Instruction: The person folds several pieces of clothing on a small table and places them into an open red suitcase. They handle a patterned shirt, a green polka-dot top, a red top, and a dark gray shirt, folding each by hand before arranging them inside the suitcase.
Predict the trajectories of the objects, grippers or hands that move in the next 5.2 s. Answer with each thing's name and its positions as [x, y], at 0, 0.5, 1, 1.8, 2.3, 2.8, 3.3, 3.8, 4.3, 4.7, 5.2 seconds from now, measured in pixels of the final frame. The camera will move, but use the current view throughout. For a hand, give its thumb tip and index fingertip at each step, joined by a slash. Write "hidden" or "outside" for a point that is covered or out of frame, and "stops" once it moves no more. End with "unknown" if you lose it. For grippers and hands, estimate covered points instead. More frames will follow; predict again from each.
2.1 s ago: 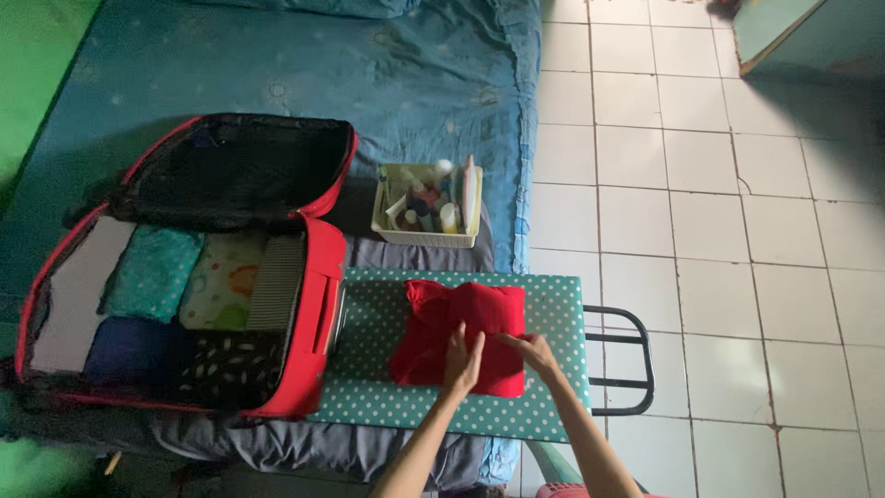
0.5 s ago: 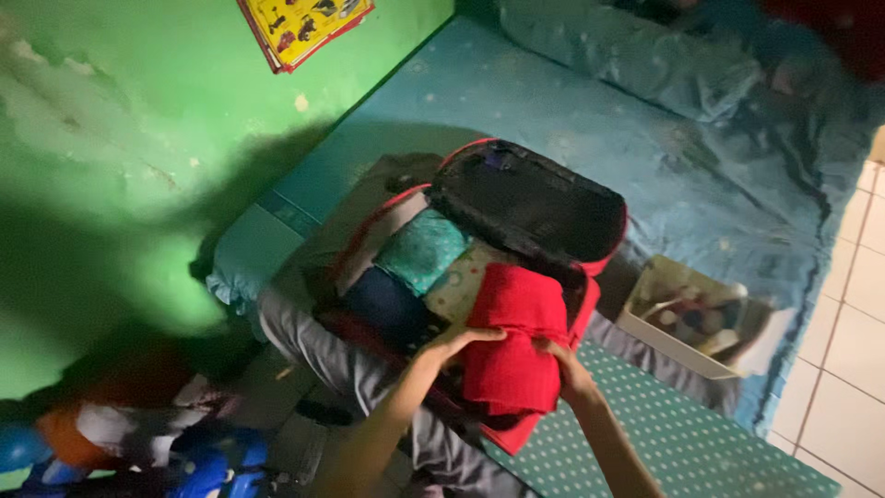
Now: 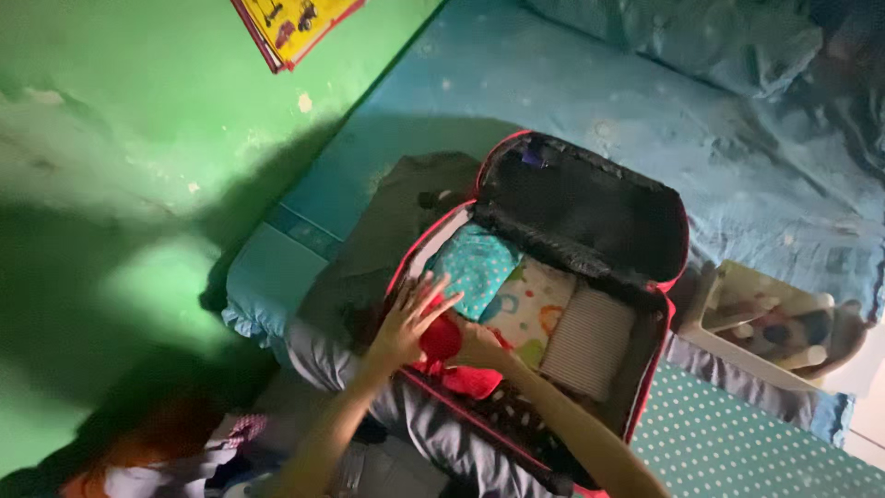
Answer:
red top: [454, 354] [448, 357] [444, 355] [422, 362] hidden hidden hidden hidden hidden [445, 320] [445, 320]
left hand: [427, 356]/[455, 295] [431, 315]/[411, 283] [423, 307]/[425, 295] [426, 334]/[439, 303] [518, 352]/[506, 303] outside outside outside outside [684, 451]/[702, 450] [685, 473]/[713, 430]
right hand: [447, 366]/[444, 308] [457, 349]/[462, 332] [479, 349]/[488, 350] [439, 378]/[458, 333] [683, 464]/[736, 449] outside outside outside outside outside outside

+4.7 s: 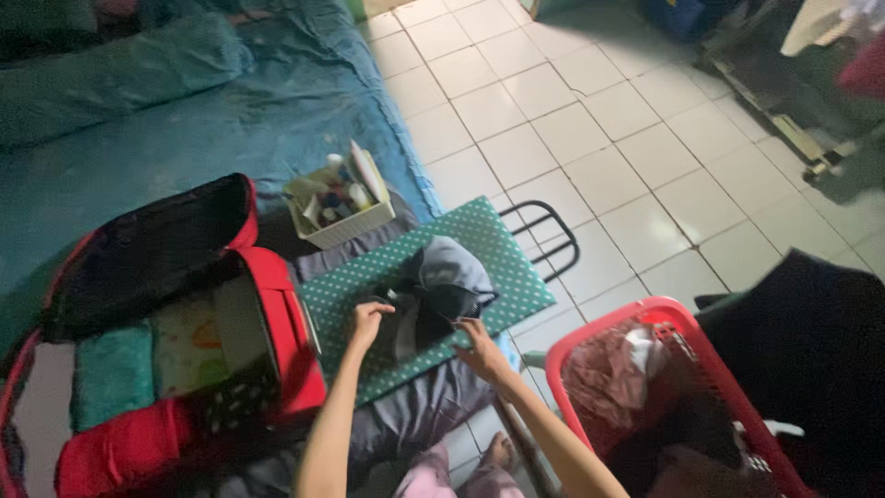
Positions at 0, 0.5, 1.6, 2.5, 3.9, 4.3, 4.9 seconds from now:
dark gray shirt with striped trim: [436, 293] [423, 273] [438, 258] [478, 255] outside outside outside
left hand: [385, 308]/[393, 297] [406, 317]/[393, 279] [433, 292]/[421, 268] [447, 297]/[438, 279] unknown
right hand: [458, 345]/[460, 317] [477, 284]/[468, 261] [474, 253]/[474, 239] [481, 238]/[487, 225] outside outside outside

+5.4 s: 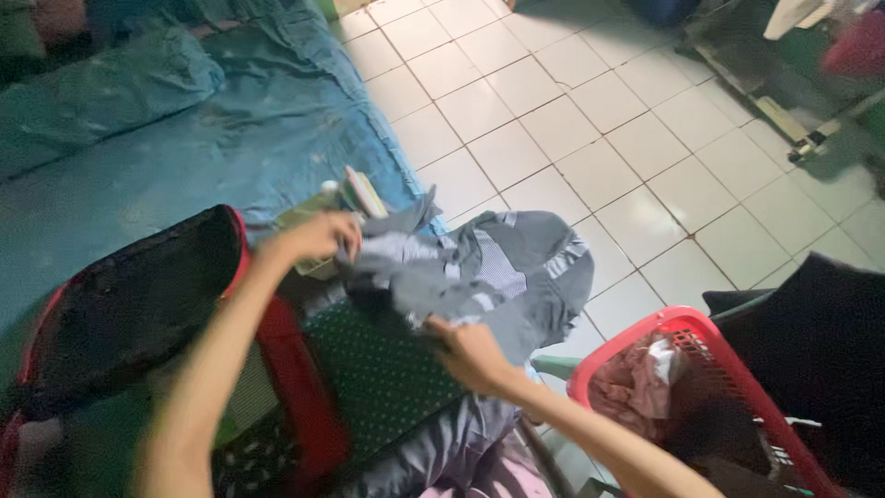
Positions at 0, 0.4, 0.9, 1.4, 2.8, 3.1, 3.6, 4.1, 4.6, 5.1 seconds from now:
dark gray shirt with striped trim: [470, 277] [462, 314] [453, 316] [459, 311] [454, 285] [453, 281] [468, 280] [473, 295] [470, 298] [458, 307]
left hand: [334, 249]/[352, 256] [346, 349]/[348, 343] [367, 374]/[357, 360] [468, 392]/[443, 358] [285, 303]/[281, 308] [345, 325]/[324, 323] [375, 373]/[353, 374] [370, 443]/[361, 431] [399, 402]/[378, 410] [390, 410]/[365, 407]
right hand: [436, 346]/[430, 327] [382, 443]/[364, 410] [473, 363]/[458, 334] [472, 350]/[469, 343] [607, 244]/[599, 241] [588, 211]/[583, 196] [615, 228]/[620, 228] [620, 238]/[636, 232] [358, 325]/[343, 323] [313, 316]/[323, 316]

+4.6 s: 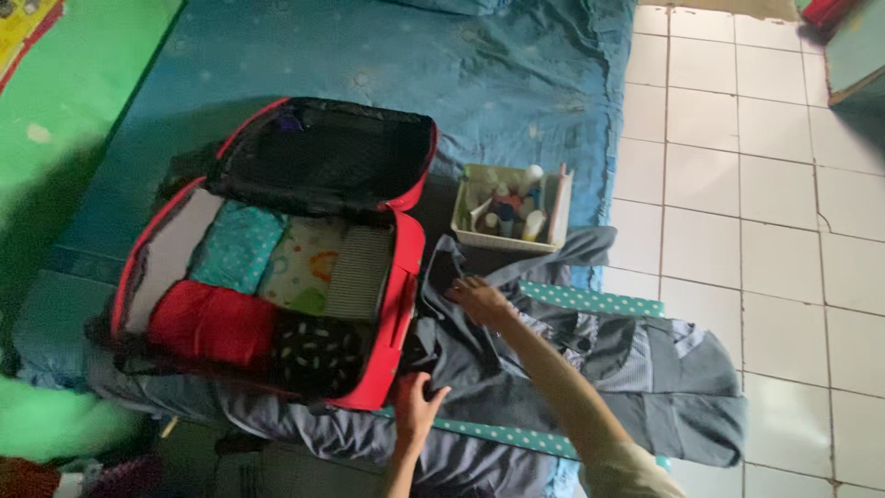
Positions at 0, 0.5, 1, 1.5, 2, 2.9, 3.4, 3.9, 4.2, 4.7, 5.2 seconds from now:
dark gray shirt with striped trim: [574, 360] [557, 358] [541, 353] [571, 367] [566, 362] [593, 384] [565, 383] [550, 376] [547, 371] [548, 382] [575, 378]
left hand: [448, 388]/[428, 379] [434, 386]/[418, 366] [430, 373]/[429, 351] [454, 387]/[455, 371] [495, 281]/[483, 262] [477, 318]/[470, 313] [481, 325]/[472, 317] [469, 349]/[468, 340] [454, 362]/[458, 354] [475, 347]/[465, 336] [625, 392]/[632, 356]
right hand: [462, 299]/[452, 287] [433, 261]/[440, 267] [589, 346]/[592, 355] [682, 408]/[700, 427] [661, 330]/[649, 312] [715, 434]/[737, 422] [511, 296]/[495, 288] [586, 339]/[584, 320] [608, 472]/[620, 453] [662, 388]/[693, 378] [755, 441]/[692, 455]

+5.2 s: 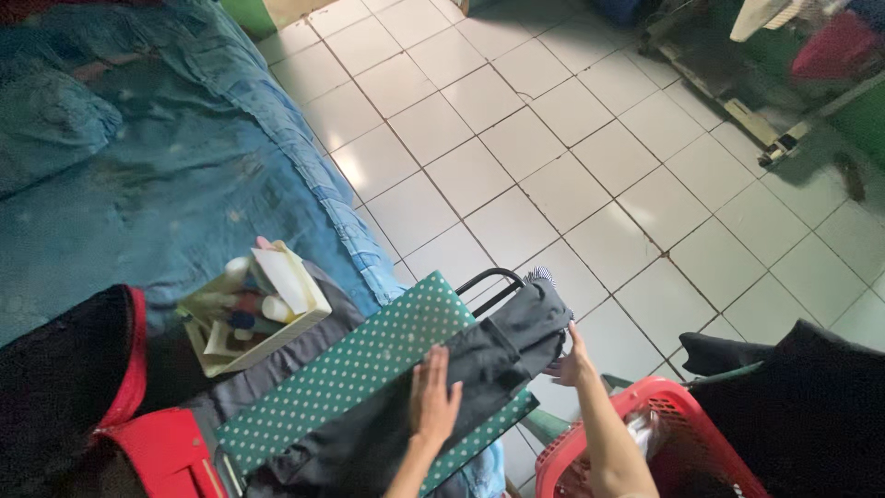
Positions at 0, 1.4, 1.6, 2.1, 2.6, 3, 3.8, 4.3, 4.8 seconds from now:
dark gray shirt with striped trim: [422, 401] [389, 439] [392, 434] [367, 448] [373, 449] [323, 468] [354, 457] outside outside
left hand: [457, 382]/[438, 349] [445, 413]/[416, 396] [461, 400]/[445, 387] [403, 385]/[392, 382] [398, 418]/[382, 400] [333, 447]/[319, 448] [333, 467]/[323, 450] outside outside
right hand: [567, 317]/[550, 359] [489, 359]/[503, 350] [485, 356]/[495, 356] [422, 445]/[416, 399] [438, 393]/[455, 374] outside/[344, 470] [364, 428]/[375, 411] outside outside

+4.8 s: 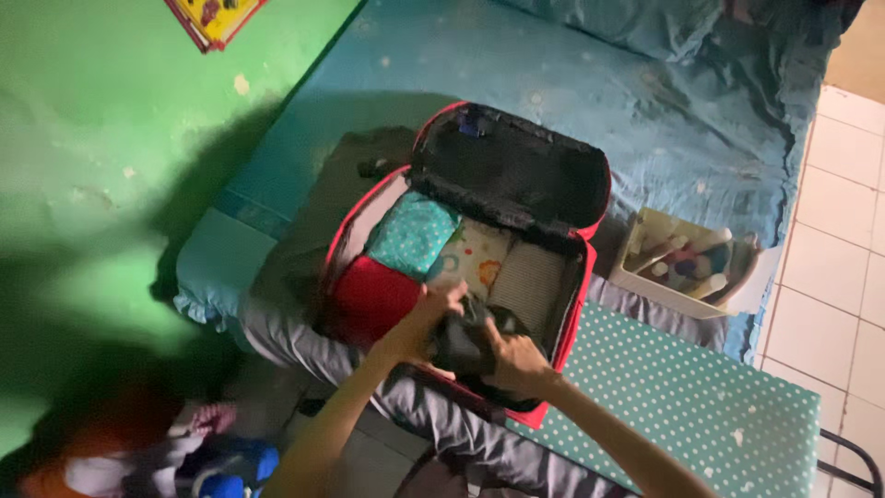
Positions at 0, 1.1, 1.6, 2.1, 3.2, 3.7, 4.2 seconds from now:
dark gray shirt with striped trim: [477, 342] [494, 293] [471, 346] [476, 347] [459, 340] stops
left hand: [451, 357]/[464, 293] [457, 299]/[463, 261] [453, 359]/[447, 319] [441, 366]/[465, 306] [383, 345]/[412, 289] [403, 323]/[410, 280] [394, 309]/[384, 266]
right hand: [489, 374]/[489, 313] [510, 326]/[513, 302] [491, 359]/[496, 366] [480, 376]/[499, 320] [433, 373]/[440, 307] [426, 343]/[437, 302] [424, 344]/[460, 308]

